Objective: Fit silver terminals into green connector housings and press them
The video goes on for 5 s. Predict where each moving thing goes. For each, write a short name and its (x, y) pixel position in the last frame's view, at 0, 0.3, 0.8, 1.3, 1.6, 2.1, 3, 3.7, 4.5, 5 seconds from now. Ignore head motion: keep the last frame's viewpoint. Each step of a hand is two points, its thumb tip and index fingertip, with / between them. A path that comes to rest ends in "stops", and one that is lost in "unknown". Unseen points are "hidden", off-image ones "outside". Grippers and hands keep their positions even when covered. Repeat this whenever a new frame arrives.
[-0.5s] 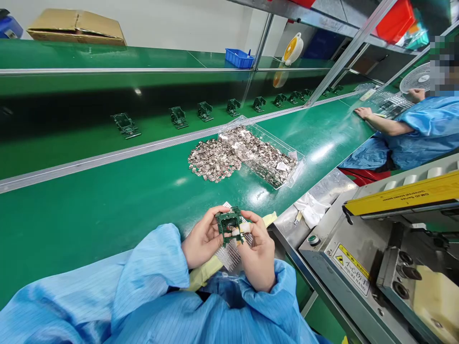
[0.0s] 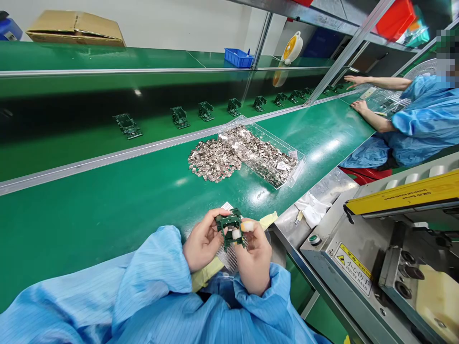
green connector housing: (230, 228) (230, 230) (231, 234) (232, 248) (230, 216) (240, 213) (244, 218) (251, 228) (245, 223) outside
small silver terminal: (236, 234) (236, 235) (236, 242) (243, 263) hidden hidden hidden hidden hidden hidden
left hand: (229, 230)/(231, 216) (229, 235)/(230, 218) (229, 242)/(232, 226) (233, 261)/(239, 243) (237, 230)/(238, 214) (243, 224)/(246, 208) (247, 226)/(244, 209) (247, 233)/(249, 218) (253, 238)/(247, 217) outside
right hand: (233, 234)/(236, 230) (232, 234)/(242, 227) (233, 241)/(245, 236) (242, 261)/(253, 257) (255, 257)/(252, 255) (247, 249)/(243, 258) (276, 260)/(277, 258) (253, 237)/(251, 234) (266, 247)/(269, 226) outside

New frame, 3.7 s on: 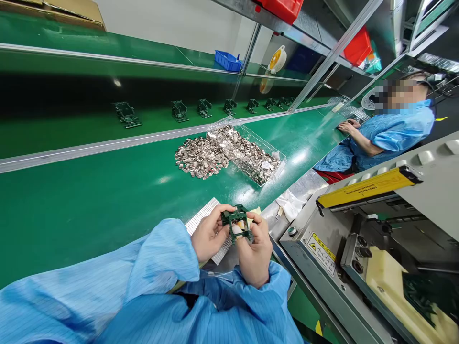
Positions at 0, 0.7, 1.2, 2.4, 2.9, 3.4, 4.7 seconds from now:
green connector housing: (236, 223) (231, 218) outside (404, 288) hidden hidden hidden
green connector housing: (428, 298) (428, 298) (428, 298) (280, 254) (295, 247) (61, 124) (97, 120)
left hand: (232, 225)/(235, 212) (238, 229)/(233, 211) (397, 304)/(400, 278) (289, 269)/(298, 248) (288, 257)/(305, 241) (86, 129)/(52, 113) (17, 151)/outside
right hand: (238, 229)/(236, 226) (249, 237)/(253, 218) outside outside unknown

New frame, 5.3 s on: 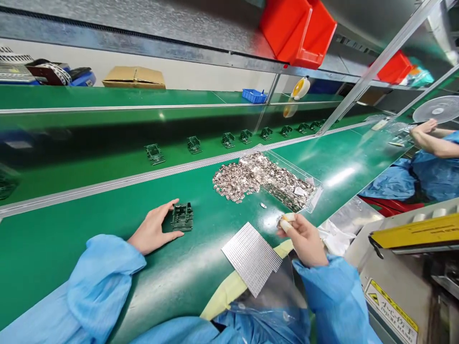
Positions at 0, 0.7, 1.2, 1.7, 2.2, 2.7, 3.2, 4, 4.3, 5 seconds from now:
green connector housing: (181, 217) (251, 250) (253, 257) (249, 257) (250, 260) (253, 263) (247, 262) (255, 277) (262, 287) (276, 243)
small silver terminal: (279, 222) (257, 258) (253, 264) (255, 264) (255, 267) (256, 269) (253, 266) (262, 285) (269, 293) hidden
left hand: (182, 231)/(177, 200) (255, 267)/(249, 239) (249, 260)/(248, 244) (251, 262)/(245, 244) (251, 263)/(247, 246) (252, 268)/(249, 249) (250, 263)/(245, 248) (255, 281)/(252, 263) (265, 294)/(259, 270) (274, 248)/(273, 232)
right hand: (282, 220)/(281, 222) (258, 267)/(257, 257) (254, 265)/(254, 255) (252, 268)/(253, 261) (256, 270)/(253, 263) (255, 271)/(257, 256) (248, 266)/(255, 263) (255, 281)/(265, 278) (264, 285)/(272, 290) (271, 273)/(268, 276)

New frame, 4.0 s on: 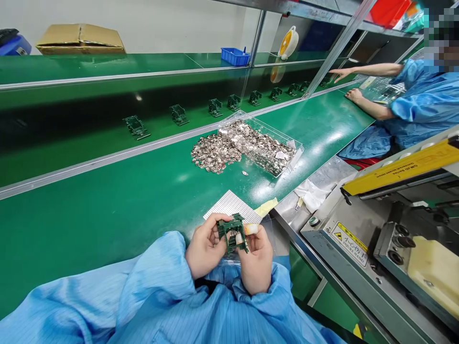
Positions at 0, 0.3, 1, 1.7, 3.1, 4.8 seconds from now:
green connector housing: (232, 234) (239, 240) (253, 203) (253, 202) (255, 210) outside
left hand: (234, 237)/(231, 223) (242, 246)/(237, 228) (253, 208)/(252, 194) (250, 206)/(251, 194) (249, 212)/(253, 200) outside
right hand: (233, 237)/(242, 234) (241, 239)/(249, 242) (251, 229)/(250, 233) (248, 236)/(247, 242) (258, 215)/(255, 211) unknown

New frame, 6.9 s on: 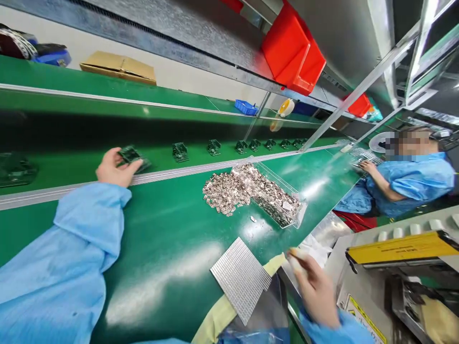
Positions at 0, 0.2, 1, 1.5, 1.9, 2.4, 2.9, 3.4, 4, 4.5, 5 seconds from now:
green connector housing: (131, 158) (135, 153) (154, 153) stops
green connector housing: (14, 170) (14, 170) (17, 163) (170, 227) (193, 241) (246, 279) (248, 285) (243, 284) (247, 292) (246, 297) (263, 300)
small silver terminal: hidden (252, 216) hidden hidden (250, 286) (255, 292) (253, 293) (253, 292) (256, 302) (257, 307) (267, 301)
left hand: (146, 160)/(125, 148) (144, 156)/(128, 144) (37, 156)/(12, 145) (177, 241)/(165, 200) (197, 259)/(195, 231) (253, 303)/(249, 266) (248, 290)/(250, 272) (248, 292)/(244, 270) (248, 298)/(247, 277) (248, 304)/(249, 284) (266, 306)/(264, 282)
right hand: (293, 260)/(290, 251) (254, 218)/(252, 214) unknown

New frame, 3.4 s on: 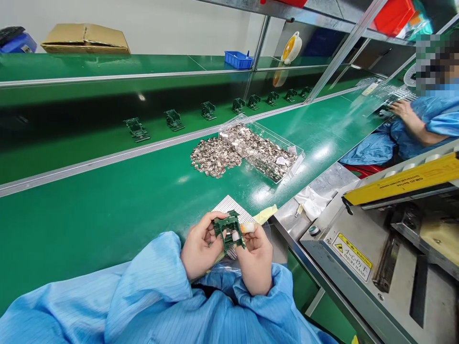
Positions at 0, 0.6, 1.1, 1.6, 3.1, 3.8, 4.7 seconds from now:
green connector housing: (229, 231) (232, 237) (231, 241) (248, 241) (252, 211) (255, 213) (259, 216)
small silver terminal: (235, 235) (237, 242) (238, 246) (250, 242) hidden hidden hidden
left hand: (230, 235)/(228, 220) (231, 240)/(230, 224) (231, 245)/(231, 230) (248, 246)/(249, 228) (253, 217)/(254, 201) (253, 216)/(255, 202) (254, 218)/(258, 206)
right hand: (233, 239)/(238, 232) (234, 241)/(236, 233) (234, 245)/(242, 245) (267, 253)/(271, 247) (244, 249)/(242, 254) (279, 237)/(277, 233) (259, 218)/(260, 213)

